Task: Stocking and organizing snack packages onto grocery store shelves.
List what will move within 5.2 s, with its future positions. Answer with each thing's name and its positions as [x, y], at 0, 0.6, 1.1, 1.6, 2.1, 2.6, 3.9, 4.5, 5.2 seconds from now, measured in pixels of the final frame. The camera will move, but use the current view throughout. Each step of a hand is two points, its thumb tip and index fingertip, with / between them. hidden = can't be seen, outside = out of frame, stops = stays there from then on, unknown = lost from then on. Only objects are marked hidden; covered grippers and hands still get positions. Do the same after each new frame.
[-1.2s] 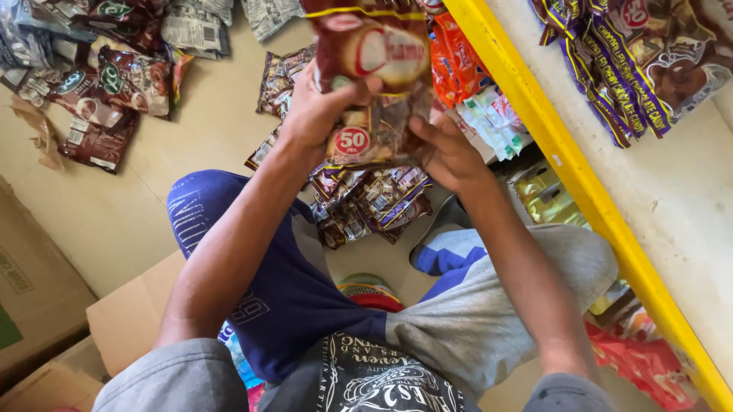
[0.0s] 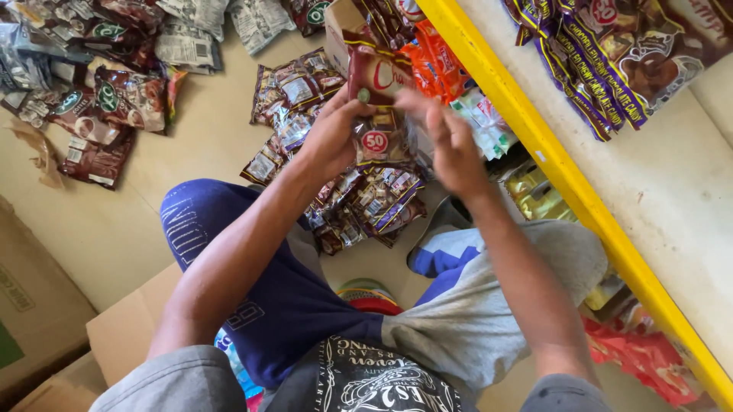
brown Champi candy bag: [380, 109] [415, 108] [403, 91] [399, 99] [404, 88] [436, 63] [659, 24] [648, 14] [641, 25]
left hand: [372, 105]/[378, 80] [395, 109]/[391, 97] [379, 110]/[378, 82] [374, 107]/[378, 92] [367, 97]/[370, 80] [379, 97]/[389, 86] [576, 77]/[616, 15] [544, 117]/[621, 28] [382, 104]/[391, 22]
right hand: [427, 116]/[407, 99] [434, 124]/[437, 104] [429, 127]/[426, 105] [430, 121]/[427, 109] [428, 123]/[428, 105] [465, 122]/[473, 90] [692, 55]/outside [695, 40]/[731, 28] [654, 41]/[718, 9]

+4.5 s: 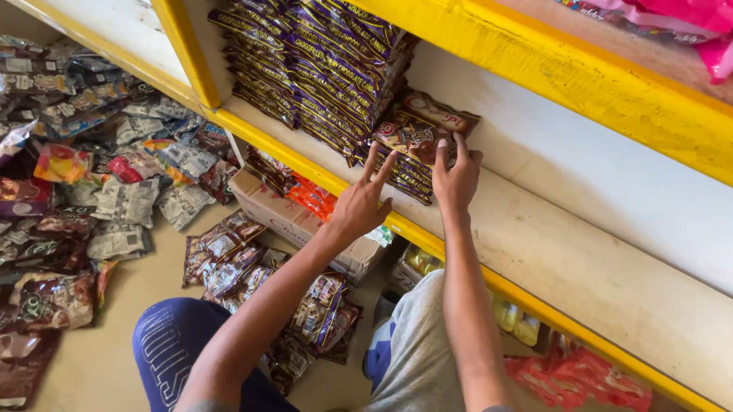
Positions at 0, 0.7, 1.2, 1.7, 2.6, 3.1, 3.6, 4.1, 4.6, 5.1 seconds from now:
brown Champi candy bag: [321, 311] [321, 311] [321, 311] [321, 311] [321, 311] [315, 317] [301, 300] [260, 234] [257, 225] [253, 233]
left hand: [385, 206]/[392, 149] [279, 235]/[266, 183] [245, 287]/[247, 258] [252, 305]/[247, 303] [264, 313]/[260, 309] [250, 302]/[244, 301] [260, 288]/[253, 289] [262, 244]/[256, 240] [240, 232]/[246, 223] [240, 248]/[240, 234]
right hand: [441, 142]/[457, 131] [403, 152]/[418, 132] [328, 248]/[325, 224] [306, 277]/[296, 254] [316, 301]/[309, 281] [314, 304]/[320, 288] [298, 292]/[302, 286] [262, 277]/[255, 256] [281, 231]/[282, 205] [277, 237]/[274, 215]

